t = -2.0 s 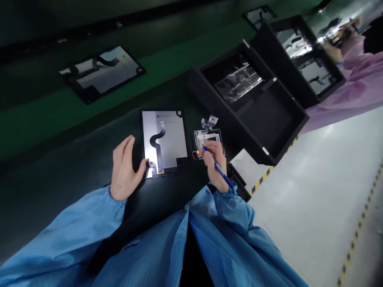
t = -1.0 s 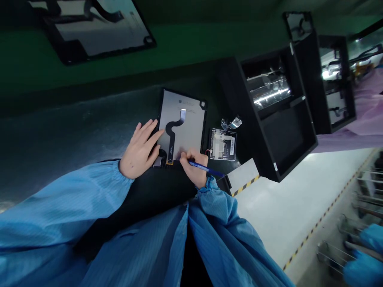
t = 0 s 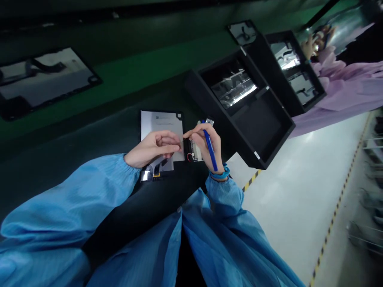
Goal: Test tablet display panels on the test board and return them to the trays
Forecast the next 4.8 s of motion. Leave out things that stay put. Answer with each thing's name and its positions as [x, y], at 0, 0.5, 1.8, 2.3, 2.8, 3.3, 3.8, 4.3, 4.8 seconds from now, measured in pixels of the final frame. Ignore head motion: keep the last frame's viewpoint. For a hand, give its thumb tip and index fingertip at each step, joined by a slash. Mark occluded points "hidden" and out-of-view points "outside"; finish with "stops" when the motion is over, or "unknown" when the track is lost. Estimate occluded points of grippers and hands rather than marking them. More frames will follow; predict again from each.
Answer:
tablet display panel with flex cable: [162, 140] [162, 140] [162, 140] [162, 140] [162, 145] [209, 153] [167, 153] [155, 146] [156, 143]
blue pen: [210, 149] [204, 161] [202, 161] [214, 162] [196, 163] [239, 161] [209, 154] [216, 165] [216, 161]
clear protective film: hidden hidden hidden hidden hidden [226, 138] [175, 161] [159, 149] [157, 141]
test circuit board: [196, 149] [204, 153] [202, 154] [200, 154] [206, 153] [206, 153] [206, 153] [200, 155] [201, 152]
left hand: [182, 148]/[182, 142] [185, 152]/[186, 149] [185, 154]/[186, 154] [177, 147]/[174, 128] [127, 148]/[136, 145] [190, 135]/[195, 135] [140, 135]/[150, 130] [135, 129]/[144, 130] [136, 127]/[148, 129]
right hand: [192, 133]/[193, 133] [199, 150]/[194, 143] [193, 151]/[195, 141] [198, 153]/[202, 141] [182, 182]/[186, 140] [229, 149]/[234, 126] [198, 142]/[203, 120] [201, 168]/[211, 142] [212, 150]/[215, 143]

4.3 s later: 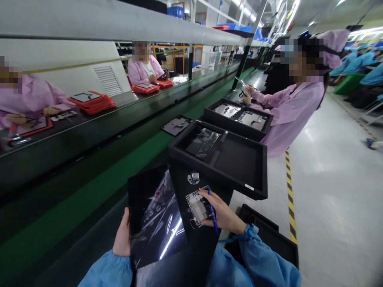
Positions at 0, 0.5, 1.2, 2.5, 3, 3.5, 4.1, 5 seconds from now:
clear protective film: [159, 217] [154, 210] stops
right hand: [201, 222]/[199, 192] [202, 199]/[202, 192] [205, 198]/[203, 194] stops

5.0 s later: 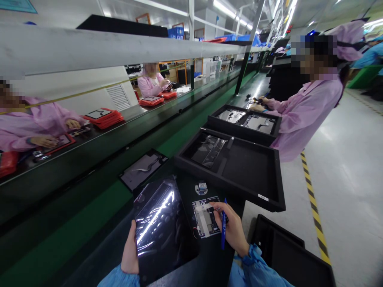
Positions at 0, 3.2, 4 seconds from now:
tablet display panel with flex cable: [164, 228] [156, 224] hidden
blue pen: [224, 225] [224, 223] [215, 216]
clear protective film: [162, 226] [155, 221] hidden
left hand: [142, 219]/[155, 218] [132, 223]/[147, 217] unknown
right hand: [216, 210]/[212, 208] [216, 210]/[211, 208] [210, 203]/[206, 206]

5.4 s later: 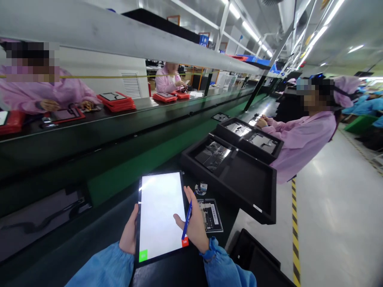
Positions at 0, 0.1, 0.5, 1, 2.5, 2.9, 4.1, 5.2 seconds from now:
tablet display panel with flex cable: [162, 215] [162, 217] [168, 221] [166, 221] [171, 224] [172, 227] [168, 215] [163, 217]
blue pen: [187, 220] [193, 219] [202, 196] [202, 222] [194, 191] [191, 183] [195, 202] [213, 216]
clear protective film: [162, 214] [162, 215] [168, 220] [165, 205] [151, 200] [143, 204] hidden hidden
left hand: [145, 206]/[157, 207] [145, 207]/[158, 208] [149, 211]/[160, 213] [146, 211]/[160, 213] [148, 215]/[160, 216] [149, 214]/[165, 215] [145, 211]/[158, 207] [140, 216]/[153, 211]
right hand: [178, 215]/[188, 189] [182, 208]/[190, 187] [191, 181]/[194, 186] [184, 210]/[190, 211] [180, 201]/[182, 172] [180, 179]/[177, 171] [177, 202]/[177, 189] [204, 205]/[200, 205]

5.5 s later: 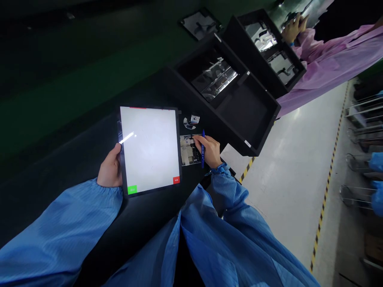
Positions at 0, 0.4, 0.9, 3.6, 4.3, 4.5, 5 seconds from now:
tablet display panel with flex cable: [150, 149] [143, 149] [140, 153] outside outside stops
tablet display panel with flex cable: [213, 77] [213, 77] [213, 77] [213, 77] [230, 53] [233, 33] [125, 119]
blue pen: [203, 149] [202, 152] [183, 153] [217, 161] [216, 162] [216, 163] [201, 166]
left hand: [121, 146]/[134, 143] [113, 148]/[125, 143] [112, 147]/[123, 142] [43, 99]/[31, 72] [227, 68]/[242, 49] [220, 43]/[227, 27] [115, 139]/[101, 130]
right hand: [196, 138]/[192, 138] [192, 140]/[189, 139] [179, 150]/[184, 144] [212, 145]/[206, 144] [213, 146]/[206, 147] [212, 146]/[206, 147] [188, 167]/[190, 149]

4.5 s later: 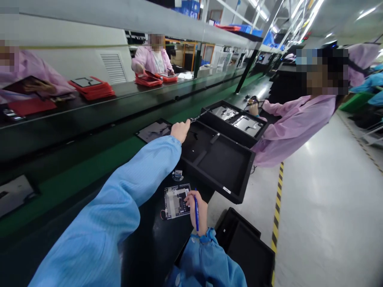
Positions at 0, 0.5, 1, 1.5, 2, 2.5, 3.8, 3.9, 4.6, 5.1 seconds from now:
tablet display panel with flex cable: [193, 120] [119, 179] [131, 206] [131, 204] [132, 198] stops
blue pen: [196, 213] [182, 218] [182, 210] [185, 213] [150, 229] [149, 228] [175, 200] [177, 202] stops
left hand: [182, 128]/[186, 120] [104, 196]/[98, 190] [114, 219]/[110, 213] [123, 216]/[116, 195] [126, 213]/[123, 194] [125, 213]/[122, 194] [148, 202]/[150, 198] [151, 201]/[154, 198] [157, 199]/[159, 198] [157, 200]/[159, 198]
right hand: [190, 195]/[186, 196] [169, 220]/[170, 200] [169, 214]/[169, 195] [173, 202]/[171, 193] [125, 219]/[138, 222] [129, 223]/[137, 230] [163, 187]/[161, 186] [167, 188]/[164, 189] stops

